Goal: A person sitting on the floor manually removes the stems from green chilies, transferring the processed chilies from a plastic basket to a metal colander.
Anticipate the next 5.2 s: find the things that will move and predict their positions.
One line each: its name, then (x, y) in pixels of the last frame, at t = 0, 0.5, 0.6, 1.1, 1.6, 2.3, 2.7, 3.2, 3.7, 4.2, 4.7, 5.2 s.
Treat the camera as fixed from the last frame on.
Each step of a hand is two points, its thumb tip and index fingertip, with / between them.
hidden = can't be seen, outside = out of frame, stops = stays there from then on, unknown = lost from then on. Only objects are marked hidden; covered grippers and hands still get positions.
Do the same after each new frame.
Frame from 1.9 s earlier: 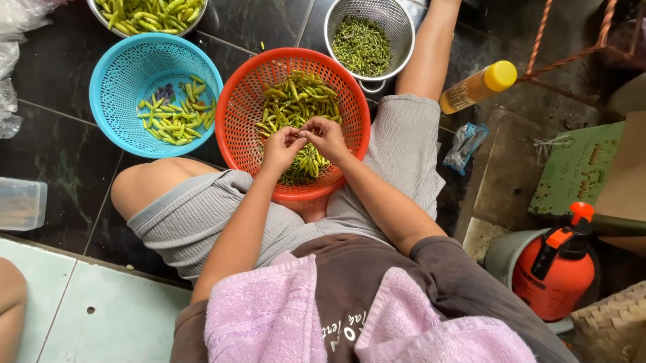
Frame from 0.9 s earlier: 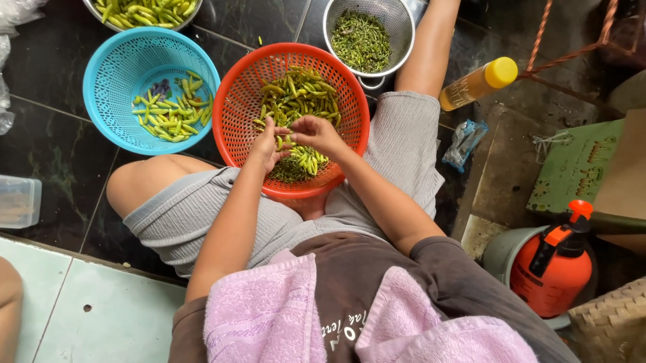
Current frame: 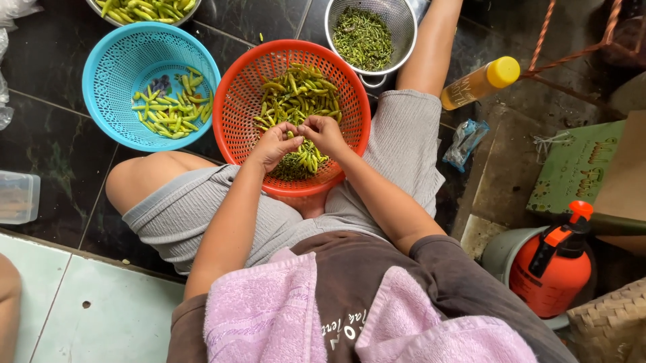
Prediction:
green chili: (292, 133) (229, 109) (196, 99) hidden hidden hidden hidden hidden hidden hidden hidden hidden
green chili: hidden hidden hidden hidden hidden hidden hidden hidden hidden (298, 130) (299, 137) (196, 115)
left hand: (303, 140)/(298, 133) (245, 106)/(235, 100) (204, 101)/(188, 94) (300, 142)/(300, 136) (290, 141)/(295, 138) (262, 125)/(266, 127) (288, 142)/(288, 136) (270, 114)/(266, 110) (271, 121)/(272, 117) (299, 130)/(300, 121) (301, 143)/(304, 142) (205, 103)/(199, 100)
right hand: (298, 128)/(300, 133) (303, 161)/(312, 154) (306, 177)/(318, 160) (305, 136)/(304, 138) (290, 134)/(292, 135) (317, 150)/(310, 137) (318, 148)/(312, 128) (312, 132)/(314, 126) (331, 151)/(328, 149) (299, 138)/(299, 134) (299, 133)/(299, 134) (315, 139)/(318, 134)

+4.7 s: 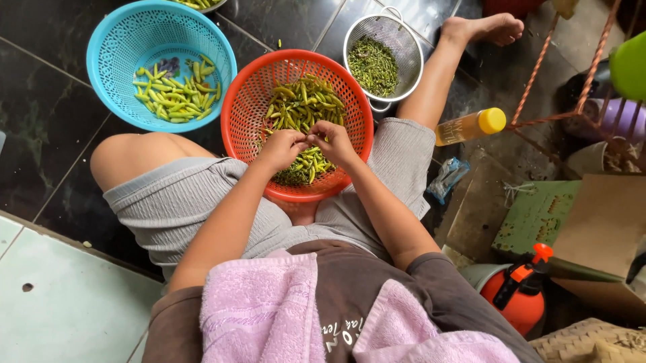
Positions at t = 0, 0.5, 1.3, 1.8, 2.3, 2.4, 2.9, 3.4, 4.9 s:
green chili: (306, 139) (212, 97) hidden hidden hidden hidden hidden hidden hidden
left hand: (306, 145)/(309, 145) (224, 88)/(218, 83) (306, 130)/(305, 128) (294, 132)/(296, 129) (222, 93)/(206, 85) (246, 99)/(246, 95) (295, 134)/(297, 135) (237, 103)/(226, 87) (299, 132)/(297, 128)
right hand: (307, 135)/(307, 136) (315, 146)/(319, 141) (299, 133)/(300, 122) (299, 125)/(300, 127) (285, 140)/(286, 134) (288, 139)/(288, 133) (302, 125)/(301, 129) (309, 139)/(309, 136) (298, 136)/(301, 134)

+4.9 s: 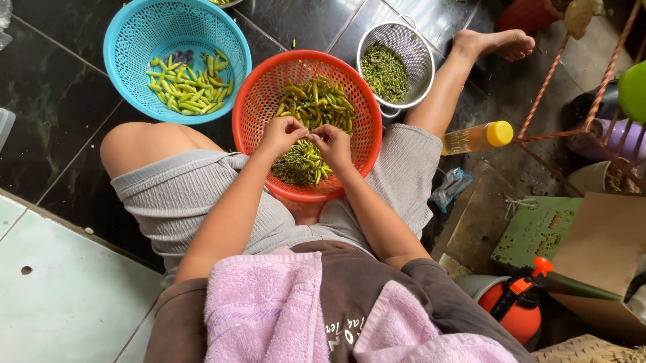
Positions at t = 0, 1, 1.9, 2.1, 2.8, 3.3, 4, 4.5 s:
green chili: (306, 135) (285, 122) (223, 88) hidden hidden hidden hidden hidden
green chili: hidden hidden hidden hidden (318, 142) (308, 133) (294, 127) (306, 133)
left hand: (307, 131)/(306, 127) (290, 125)/(289, 118) (238, 84)/(226, 77) (260, 96)/(252, 89) (301, 141)/(302, 137) (306, 140)/(309, 137) (292, 132)/(297, 126) (308, 131)/(314, 133)
right hand: (307, 135)/(310, 133) (296, 139)/(300, 136) (333, 141)/(339, 134) (332, 142)/(335, 132) (318, 147)/(316, 139) (311, 132)/(314, 130) (295, 138)/(297, 113) (310, 125)/(313, 126)

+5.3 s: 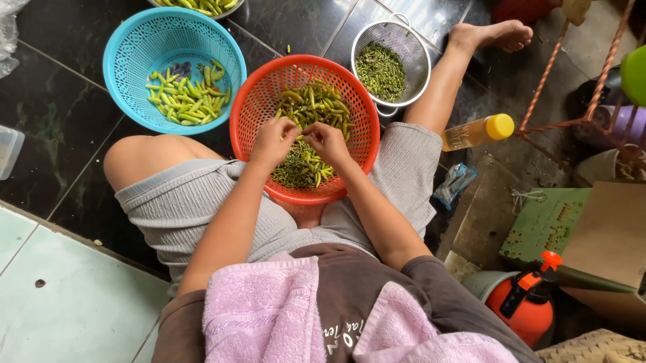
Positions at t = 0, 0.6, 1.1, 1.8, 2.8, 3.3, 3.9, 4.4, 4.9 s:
green chili: (300, 134) (253, 94) hidden hidden hidden hidden hidden hidden hidden
green chili: hidden hidden (304, 133) (247, 103) hidden hidden hidden hidden hidden
green chili: hidden hidden hidden hidden (326, 135) (304, 137) (264, 100) hidden hidden
left hand: (297, 129)/(292, 125) (257, 96)/(256, 104) (303, 138)/(302, 132) (255, 103)/(248, 93) (281, 125)/(283, 122) (303, 142)/(298, 136) (270, 103)/(266, 102) (307, 137)/(306, 131) (311, 132)/(314, 141)
right hand: (307, 137)/(306, 131) (309, 138)/(307, 132) (304, 134)/(308, 135) (304, 151)/(307, 147) (320, 134)/(320, 130) (308, 137)/(309, 137) (331, 137)/(327, 129) (317, 143)/(317, 142) (312, 134)/(311, 137)

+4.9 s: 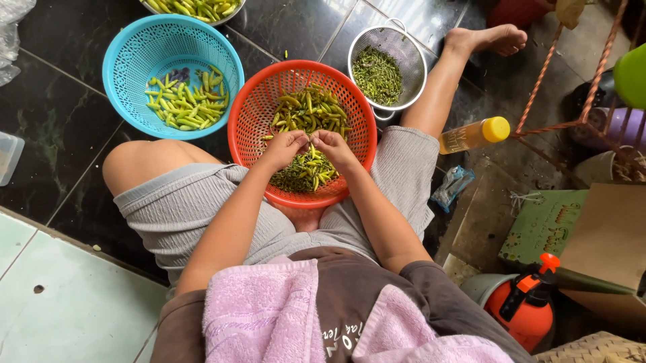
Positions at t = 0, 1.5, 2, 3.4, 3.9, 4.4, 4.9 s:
left hand: (307, 136)/(310, 145) (262, 116)/(262, 115) (314, 148)/(310, 142) (305, 142)/(316, 140) (299, 136)/(297, 148) (303, 143)/(303, 153) (299, 151)/(304, 153)

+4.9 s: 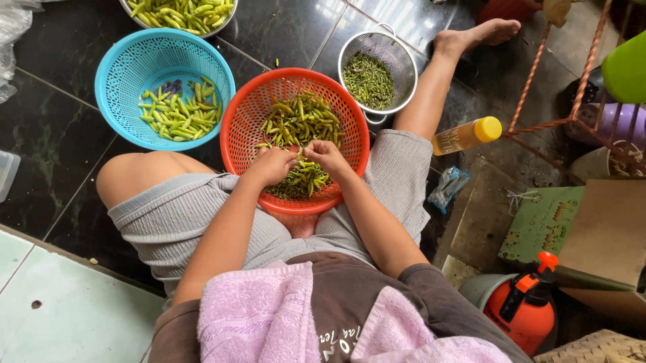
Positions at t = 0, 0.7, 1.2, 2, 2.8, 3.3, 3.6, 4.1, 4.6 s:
left hand: (295, 159)/(300, 162) (224, 121)/(197, 105) (305, 149)/(302, 151) (295, 155)/(294, 147) (243, 123)/(214, 104) (303, 158)/(301, 158) (298, 149)/(299, 157) (299, 150)/(298, 158) (294, 146)/(298, 154)
right hand: (299, 149)/(305, 155) (294, 170)/(295, 166) (302, 144)/(301, 145) (303, 153)/(304, 154) (311, 163)/(315, 151) (305, 161)/(306, 160) (300, 155)/(298, 152) (297, 152)/(301, 154) (296, 153)/(300, 147)

